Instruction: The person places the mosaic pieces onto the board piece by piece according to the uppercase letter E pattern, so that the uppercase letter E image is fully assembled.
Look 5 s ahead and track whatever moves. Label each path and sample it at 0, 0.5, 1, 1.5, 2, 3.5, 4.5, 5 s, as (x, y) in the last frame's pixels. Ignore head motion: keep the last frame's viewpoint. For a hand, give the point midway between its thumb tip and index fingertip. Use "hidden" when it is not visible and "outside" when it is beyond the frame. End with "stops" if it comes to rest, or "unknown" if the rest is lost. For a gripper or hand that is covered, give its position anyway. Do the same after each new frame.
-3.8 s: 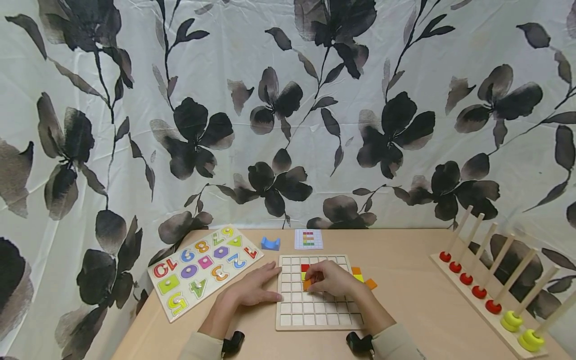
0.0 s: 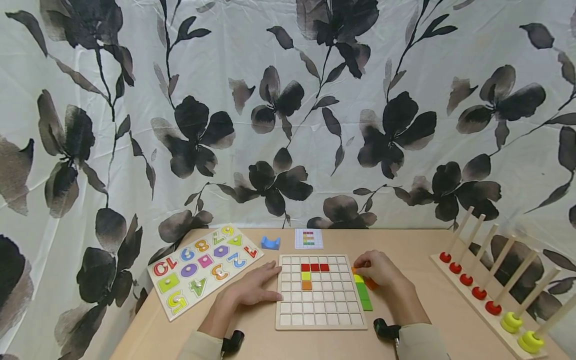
orange square tile: (356, 270) (356, 270) (355, 270) (355, 271) (356, 270) (356, 269) (340, 258) (329, 262)
right hand: (353, 271) (355, 271) (357, 272) (356, 271) (357, 271) (355, 270) (339, 258) (328, 264)

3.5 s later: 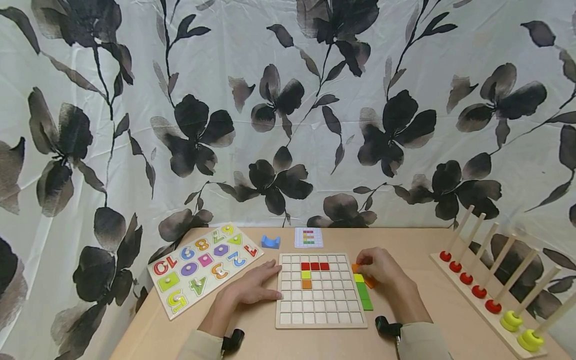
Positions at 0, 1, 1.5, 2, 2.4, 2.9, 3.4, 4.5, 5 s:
orange square tile: (356, 268) (340, 256) (329, 261) (321, 271) (319, 281) stops
right hand: (355, 269) (339, 257) (328, 263) (318, 274) (317, 284) (316, 286) (315, 287) (332, 263) (348, 260)

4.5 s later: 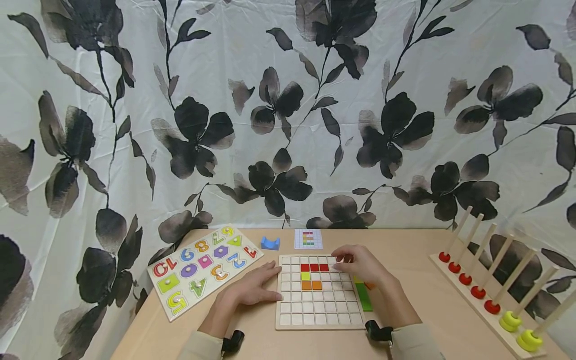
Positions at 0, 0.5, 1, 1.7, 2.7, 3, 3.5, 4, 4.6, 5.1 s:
orange square tile: (370, 286) (370, 286) (370, 286) (369, 284) (369, 278) (365, 273) (355, 271) (345, 266) (336, 270) (331, 278)
right hand: (332, 264) (348, 261) (359, 267) (367, 287) (366, 281) (364, 274) (352, 269) (343, 267) (334, 272) (329, 281)

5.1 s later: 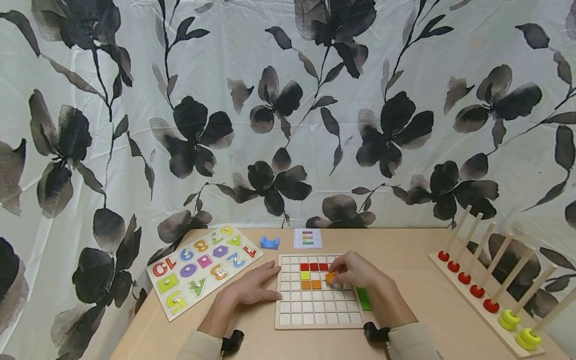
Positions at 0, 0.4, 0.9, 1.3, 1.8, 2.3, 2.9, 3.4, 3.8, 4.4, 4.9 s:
right hand: (328, 280) (327, 287) (326, 287) (325, 288) (326, 282) (335, 268) (350, 269) (354, 279) stops

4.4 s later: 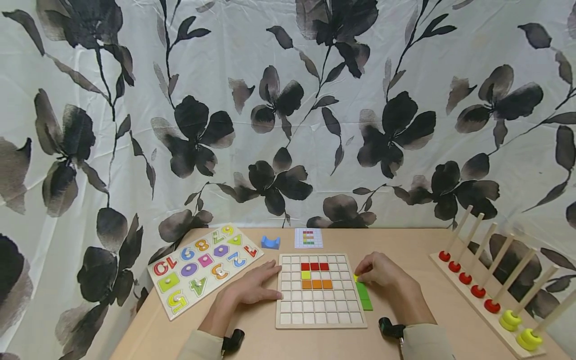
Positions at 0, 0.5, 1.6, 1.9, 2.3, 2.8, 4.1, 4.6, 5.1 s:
yellow square tile: (356, 278) (357, 277) (356, 274) (357, 273) (358, 273) (359, 274) (331, 264) (319, 268) (308, 278)
right hand: (357, 281) (357, 280) (354, 277) (354, 277) (356, 277) (357, 276) (330, 264) (318, 269) (308, 283)

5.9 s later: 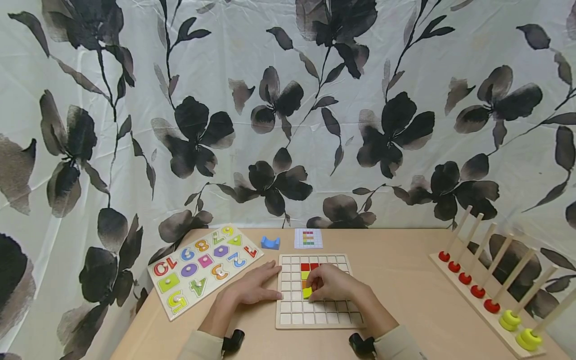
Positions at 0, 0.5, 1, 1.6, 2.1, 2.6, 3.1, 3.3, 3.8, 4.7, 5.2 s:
right hand: (306, 298) (306, 299) (306, 298) (316, 270) (328, 264) (346, 273) (353, 282) (355, 287) (355, 290) (356, 289) (358, 283)

